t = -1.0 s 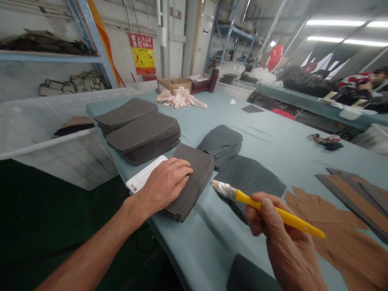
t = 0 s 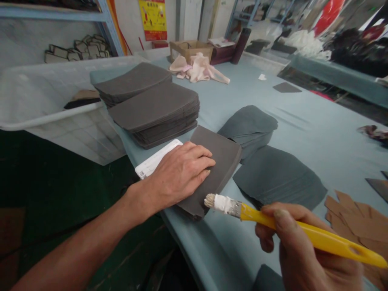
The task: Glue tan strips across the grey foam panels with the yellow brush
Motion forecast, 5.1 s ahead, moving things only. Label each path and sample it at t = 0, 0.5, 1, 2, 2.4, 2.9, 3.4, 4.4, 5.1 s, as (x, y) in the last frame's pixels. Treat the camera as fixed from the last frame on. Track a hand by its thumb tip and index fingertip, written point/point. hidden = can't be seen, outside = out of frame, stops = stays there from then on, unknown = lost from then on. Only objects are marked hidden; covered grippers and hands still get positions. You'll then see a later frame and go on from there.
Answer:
yellow-handled glue brush: (291, 229) (291, 225) (290, 222) (287, 151) (333, 150) (236, 178) (217, 181) (222, 175) (220, 130)
left hand: (209, 170)/(213, 166) (209, 169)/(213, 166) (208, 168)/(215, 166) (207, 167)/(214, 167) (220, 186)/(218, 165) unknown

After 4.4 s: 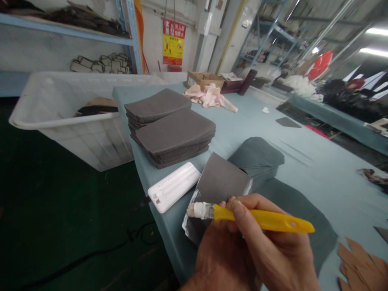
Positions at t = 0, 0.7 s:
yellow-handled glue brush: (250, 217) (242, 164)
left hand: (253, 238)/(267, 222) (272, 264)/(252, 216)
right hand: (230, 203)/(228, 219) (231, 156)/(230, 167)

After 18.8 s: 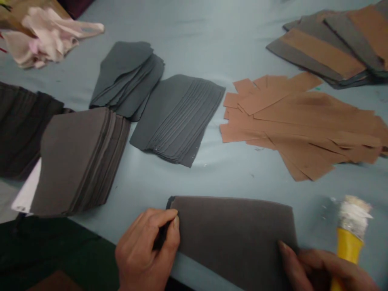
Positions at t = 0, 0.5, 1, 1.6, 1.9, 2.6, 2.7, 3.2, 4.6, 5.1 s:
yellow-handled glue brush: hidden hidden (345, 263) (345, 264) (346, 263) (350, 269) (350, 270) (375, 270) (350, 261) (349, 259)
grey foam panel: (233, 240) (232, 246) (229, 238) (227, 237) (228, 236) (230, 240) (229, 242) (229, 245) stops

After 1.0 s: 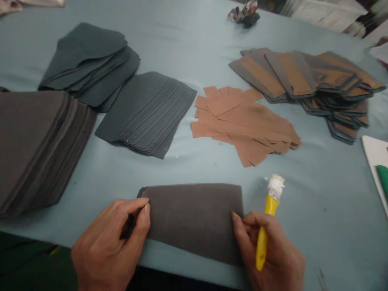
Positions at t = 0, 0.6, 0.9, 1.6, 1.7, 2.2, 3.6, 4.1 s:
yellow-handled glue brush: (268, 218) (268, 219) (268, 218) (269, 220) (269, 220) (280, 216) (269, 214) (269, 213)
grey foam panel: (194, 218) (193, 218) (194, 217) (195, 218) (194, 220) (193, 223) stops
right hand: (234, 219)/(243, 229) (236, 217)/(243, 230) (237, 217)/(244, 230) (238, 216)/(244, 229) (237, 217)/(243, 228) (237, 217)/(241, 220) (236, 221)/(235, 220) (235, 220)/(236, 221)

